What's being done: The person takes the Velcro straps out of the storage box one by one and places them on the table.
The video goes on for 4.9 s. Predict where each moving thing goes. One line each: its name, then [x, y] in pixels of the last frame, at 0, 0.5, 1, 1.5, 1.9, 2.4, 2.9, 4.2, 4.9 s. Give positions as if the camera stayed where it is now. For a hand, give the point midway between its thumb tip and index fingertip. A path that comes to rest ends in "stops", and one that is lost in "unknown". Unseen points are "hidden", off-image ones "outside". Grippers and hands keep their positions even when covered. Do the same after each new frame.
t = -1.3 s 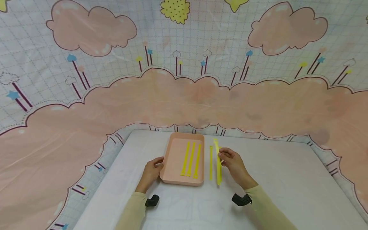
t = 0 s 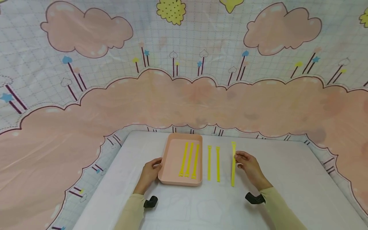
right hand: [231, 154] [229, 154] [227, 153] [227, 155] [226, 155] [227, 156] [224, 156] [209, 148] [195, 148]

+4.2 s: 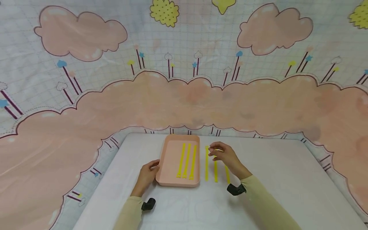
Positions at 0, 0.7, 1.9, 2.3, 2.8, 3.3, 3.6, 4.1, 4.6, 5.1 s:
yellow Velcro strap: [182, 160] [182, 160] [182, 160] [182, 160] [182, 160] [182, 160] [178, 164] [175, 164] [174, 161] [173, 158]
right hand: [205, 148] [192, 149] [176, 154] [174, 155] [174, 159] [176, 163] [176, 163] [172, 162] [171, 158] [172, 155]

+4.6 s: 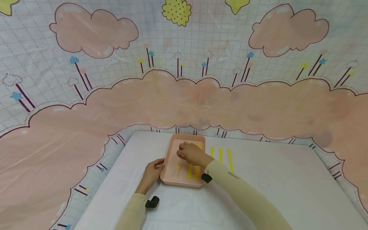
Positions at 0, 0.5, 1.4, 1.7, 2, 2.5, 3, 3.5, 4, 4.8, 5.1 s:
yellow Velcro strap: [181, 162] [181, 158] [194, 148] [203, 156] [208, 156] [219, 155] [229, 154] [236, 152] [245, 154] [248, 159] [248, 161]
right hand: [176, 157] [178, 155] [192, 148] [196, 149] [203, 148] [214, 147] [223, 146] [230, 145] [237, 146] [238, 152] [238, 155]

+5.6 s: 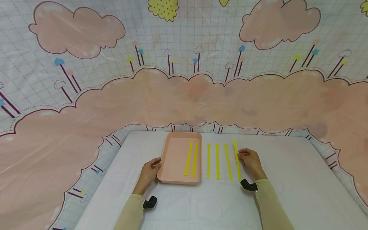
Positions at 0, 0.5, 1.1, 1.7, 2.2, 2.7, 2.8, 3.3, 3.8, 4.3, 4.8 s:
right hand: [234, 153] [237, 149] [237, 141] [234, 139] [220, 143] [207, 150] [204, 152] [194, 160] [188, 161] [183, 160] [181, 160]

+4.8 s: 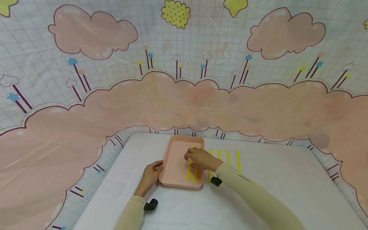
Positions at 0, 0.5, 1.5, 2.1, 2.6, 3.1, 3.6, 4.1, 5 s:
yellow Velcro strap: [190, 164] [190, 164] [188, 166] [188, 166] [186, 165] [189, 159] [198, 153] [209, 151] [225, 157]
right hand: [184, 163] [186, 163] [183, 165] [183, 166] [181, 164] [185, 159] [194, 154] [205, 153] [220, 150]

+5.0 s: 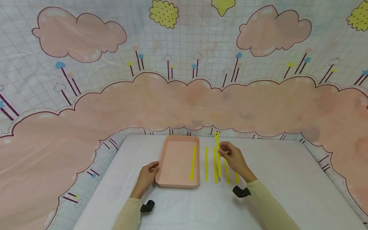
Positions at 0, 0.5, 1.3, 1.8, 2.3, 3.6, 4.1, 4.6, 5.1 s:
yellow Velcro strap: [219, 155] [227, 155] [238, 155] [243, 156] [243, 159] [243, 162] [243, 164] [241, 160] [241, 160]
right hand: [214, 148] [224, 147] [236, 149] [241, 149] [240, 152] [240, 160] [240, 159] [235, 160] [227, 165]

